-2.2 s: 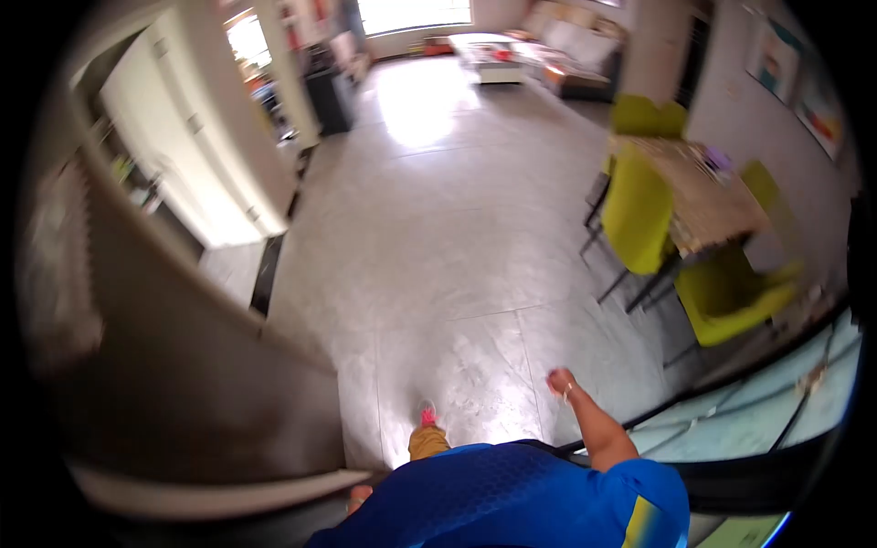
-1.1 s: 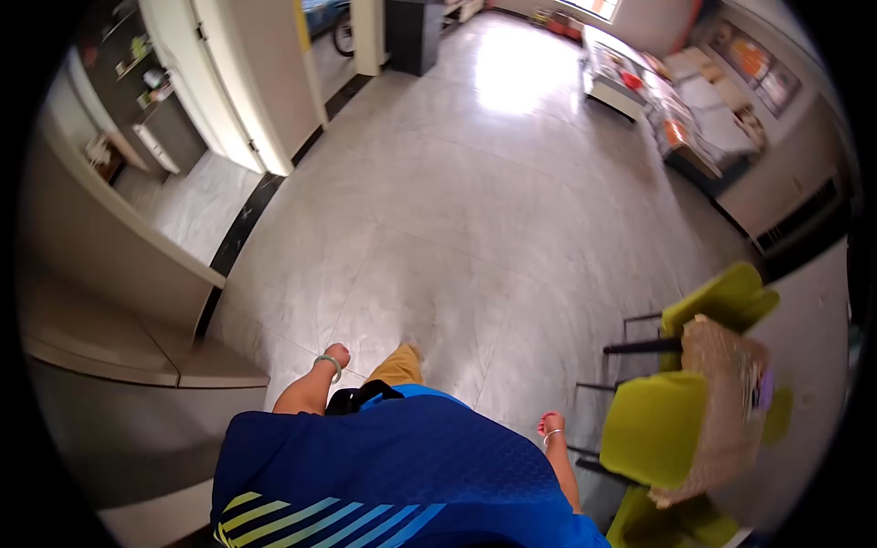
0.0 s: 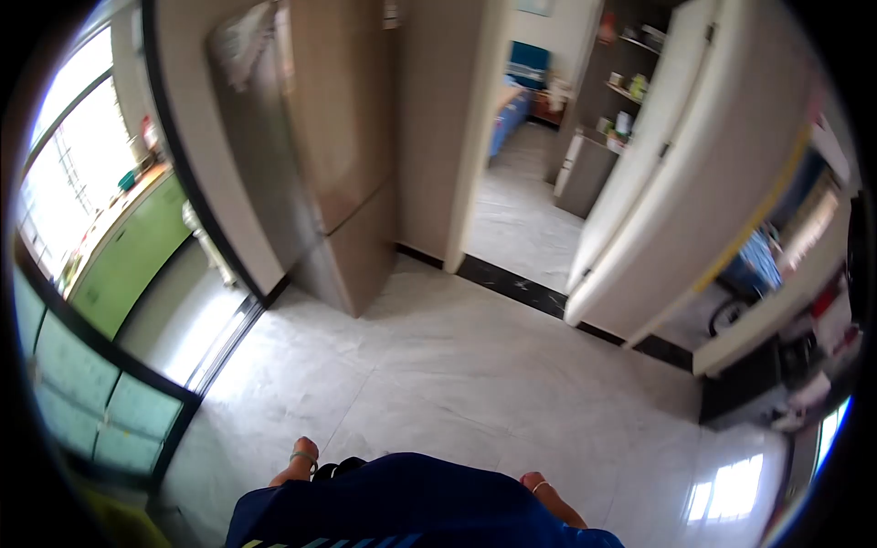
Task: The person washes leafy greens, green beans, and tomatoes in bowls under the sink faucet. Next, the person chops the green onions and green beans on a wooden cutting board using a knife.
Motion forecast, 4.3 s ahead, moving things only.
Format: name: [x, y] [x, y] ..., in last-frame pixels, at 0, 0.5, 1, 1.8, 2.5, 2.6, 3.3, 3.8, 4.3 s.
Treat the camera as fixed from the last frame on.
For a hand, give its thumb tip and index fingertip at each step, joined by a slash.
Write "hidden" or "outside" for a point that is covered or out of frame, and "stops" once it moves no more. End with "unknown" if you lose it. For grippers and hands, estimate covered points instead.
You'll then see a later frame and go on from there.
medium red tomato: hidden hidden hidden [86, 247] [86, 247] [86, 247] hidden hidden [75, 233]
left hand: [311, 442]/[311, 445] [248, 480]/[245, 477] [170, 387]/[172, 387] [108, 288]/[109, 288] [80, 310]/[80, 311] [73, 289]/[73, 289] [80, 247]/[76, 246] [80, 252]/[79, 250] [71, 243]/[72, 243]
right hand: [519, 479]/[518, 487] [399, 417]/[400, 422] [260, 327]/[261, 330] [158, 260]/[157, 260] [91, 243]/[90, 244] [86, 239]/[85, 242] [82, 245]/[83, 245] [84, 241]/[84, 240] [72, 231]/[74, 233]

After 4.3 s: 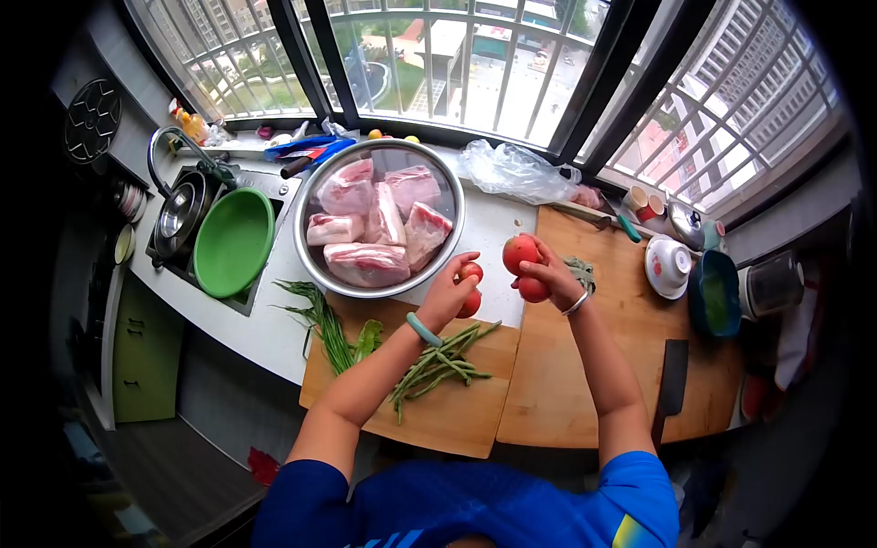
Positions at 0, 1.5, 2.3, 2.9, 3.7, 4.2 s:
large red tomato: [521, 253] [240, 243] [236, 247] [225, 247] [236, 237] [228, 231]
medium red tomato: [533, 286] [221, 263] stops
medium red tomato: [467, 300] hidden [201, 245] stops
left hand: [475, 281]/[475, 257] [229, 250]/[232, 241] [243, 235]/[247, 242] [243, 241]/[244, 244] [245, 232]/[251, 233] [242, 229]/[245, 239]
right hand: [523, 263]/[521, 234] [241, 251]/[253, 233] [257, 239]/[262, 242] [233, 238]/[241, 246] [259, 240]/[249, 248] [245, 235]/[251, 240]

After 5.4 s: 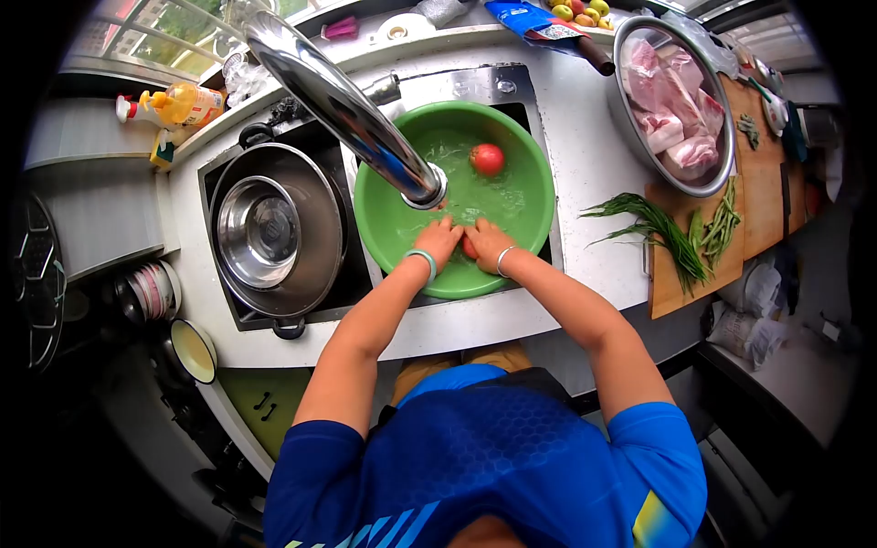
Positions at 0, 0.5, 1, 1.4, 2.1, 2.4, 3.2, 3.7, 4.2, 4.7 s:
large red tomato: [486, 159] [486, 159] [486, 159] [486, 159] [486, 159] [486, 159] [464, 175] [465, 215] [569, 264] [766, 248]
medium red tomato: [471, 245] [474, 225] [476, 204] [477, 221] hidden hidden hidden [472, 255] [556, 307] [754, 275]
medium red tomato: [417, 242] [417, 242] [417, 242] [470, 249] [445, 239] [435, 235] [428, 223] [430, 218] [521, 262] [664, 196]
small red tomato: hidden hidden hidden hidden hidden hidden [420, 194] [416, 232] hidden hidden
left hand: [449, 244]/[457, 229] [422, 184]/[422, 190] [431, 214]/[425, 218] [470, 264]/[466, 230] [441, 213]/[432, 206] [435, 241]/[433, 219] [444, 201]/[431, 185] [426, 195]/[445, 207] [509, 230]/[527, 230] [749, 230]/[744, 232]
right hand: [475, 253]/[465, 227] [477, 193]/[478, 183] [474, 179]/[479, 185] [473, 237]/[476, 221] [471, 226]/[473, 213] [476, 220]/[480, 213] [458, 195]/[474, 164] [463, 215]/[452, 203] [583, 270]/[524, 251] [772, 254]/[752, 230]

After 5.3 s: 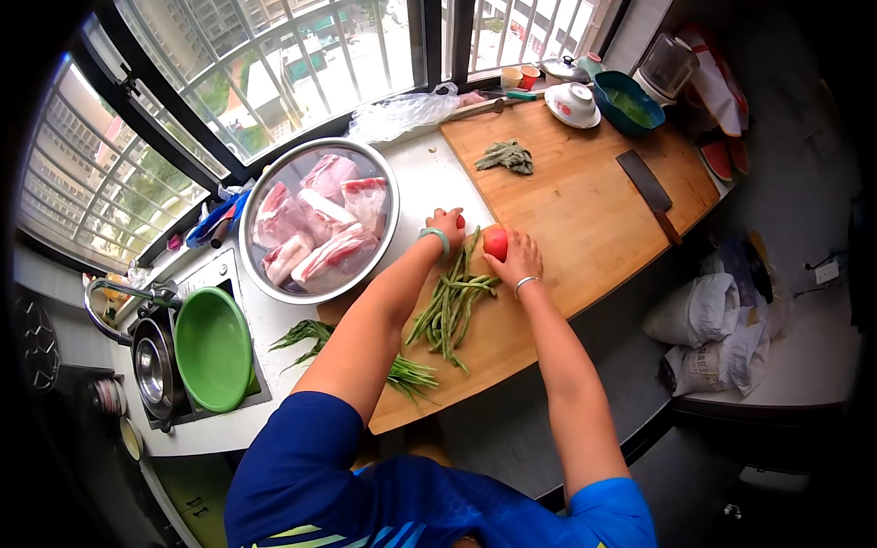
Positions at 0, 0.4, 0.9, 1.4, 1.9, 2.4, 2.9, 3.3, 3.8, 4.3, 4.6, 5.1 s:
large red tomato: [496, 242] [499, 236] [500, 238] [500, 238] [500, 238] [491, 227] [559, 174] [571, 143] [572, 150] stops
medium red tomato: [507, 258] [550, 213] [591, 168] stops
medium red tomato: [459, 222] [452, 224] [452, 224] [452, 224] [452, 224] [452, 224] [452, 224] [452, 224] [452, 224] [504, 171] [528, 147] [539, 160]
small red tomato: hidden [433, 238] [435, 240] [435, 240] [435, 240] [435, 240] [435, 240] [435, 240] [435, 240] [462, 193] [491, 186] [535, 177]
bunch of green beans: [452, 301] [452, 301] [452, 301] [452, 301] [452, 301] [463, 284] [464, 283] [498, 280] [494, 288] stops
light green vegetable leaf: [386, 325] [386, 325] [386, 325] [386, 325] [386, 325] [386, 325] [386, 325] [386, 325] [386, 325] [389, 315] [395, 300] [403, 299]
left hand: [460, 231]/[459, 210] [452, 267]/[452, 240] [192, 382]/[191, 377] [161, 366]/[166, 357] [289, 387]/[286, 368] [489, 315]/[467, 263] [461, 295]/[469, 267] [515, 281]/[515, 244] [440, 319]/[427, 311] [395, 334]/[377, 319] [398, 315]/[386, 301] [416, 294]/[409, 299]
right hand: [491, 258]/[514, 229] [492, 251]/[512, 219] [442, 214]/[448, 197] [249, 382]/[252, 364] [496, 295]/[508, 282] [484, 245]/[493, 211] [551, 182]/[567, 163] [565, 152]/[574, 128] [468, 218]/[454, 198] [463, 201]/[467, 190] [524, 148]/[529, 139] [535, 178]/[531, 158]

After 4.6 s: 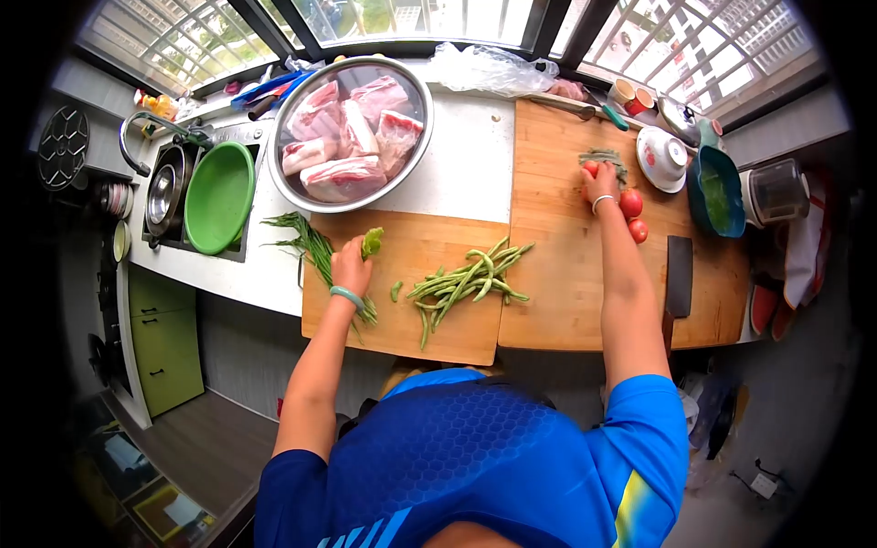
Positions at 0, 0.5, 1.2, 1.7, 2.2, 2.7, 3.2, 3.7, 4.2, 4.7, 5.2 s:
medium red tomato: [591, 170] [592, 190] [592, 223] stops
small red tomato: [524, 188] [573, 205] stops
bunch of green beans: [466, 281] [466, 281] [466, 281] [475, 273] [474, 269] [580, 269] stops
light green vegetable leaf: [371, 242] [382, 244] [313, 297] [333, 273] [371, 263] [503, 225] [541, 218] stops
bunch of green onions: [322, 256] [322, 256] [322, 256] [322, 256] [322, 256] [322, 256] [322, 256] [322, 256] [332, 264] [366, 262] [391, 268]
cleaver with wooden handle: [678, 278] [678, 278] [678, 278] [678, 278] [678, 278] [678, 278] [677, 276] [680, 279] [690, 292] [484, 313] [425, 288]
short green bean piece: [395, 290] [395, 290] [395, 290] [395, 290] [395, 290] [395, 290] [395, 290] [481, 270] hidden hidden hidden
left hand: [367, 257]/[364, 239] [395, 246]/[388, 245] [326, 300]/[320, 293] [344, 280]/[341, 272] [381, 271]/[380, 264] [514, 230]/[513, 231] [504, 273]/[498, 252] [489, 276]/[486, 265] [342, 328]/[386, 284] [393, 281]/[396, 270] [391, 301]/[392, 265]
right hand: [584, 170]/[596, 164] [570, 207]/[579, 186] [414, 258]/[412, 254] [419, 305]/[417, 293] [445, 291]/[423, 275] [569, 281]/[560, 259] [663, 318]/[678, 306] [667, 325]/[683, 308] [651, 362]/[670, 347] [475, 395]/[490, 375] [422, 369]/[437, 350]

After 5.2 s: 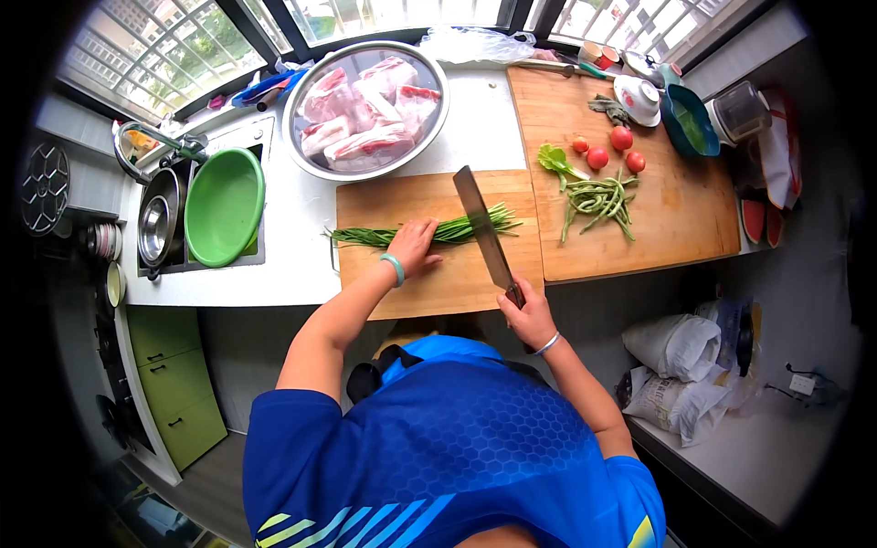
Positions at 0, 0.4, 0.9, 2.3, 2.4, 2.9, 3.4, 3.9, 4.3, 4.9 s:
bunch of green onions: [425, 233] [430, 234] [424, 230] [467, 229] [466, 228] [485, 226] [483, 224] [466, 234] stops
cleaver with wooden handle: [481, 225] [457, 243] [455, 235] [448, 224] [448, 219] [540, 234] [551, 246] [514, 223] [510, 230] [495, 214]
left hand: [439, 258]/[434, 221] [437, 235]/[444, 228] [422, 227]/[425, 222] [436, 232]/[442, 227] [434, 242]/[441, 238] [497, 206]/[498, 203] [492, 245]/[511, 199] [482, 253]/[479, 215] [481, 252]/[481, 234] [478, 243]/[480, 238]
right hand: [500, 300]/[506, 281] [479, 292]/[484, 293] [477, 298]/[481, 295] [460, 277]/[461, 281] [461, 268]/[459, 276] [550, 306]/[542, 297] [561, 299]/[551, 296] [530, 276]/[530, 269] [534, 289]/[536, 283] [520, 265]/[519, 269]

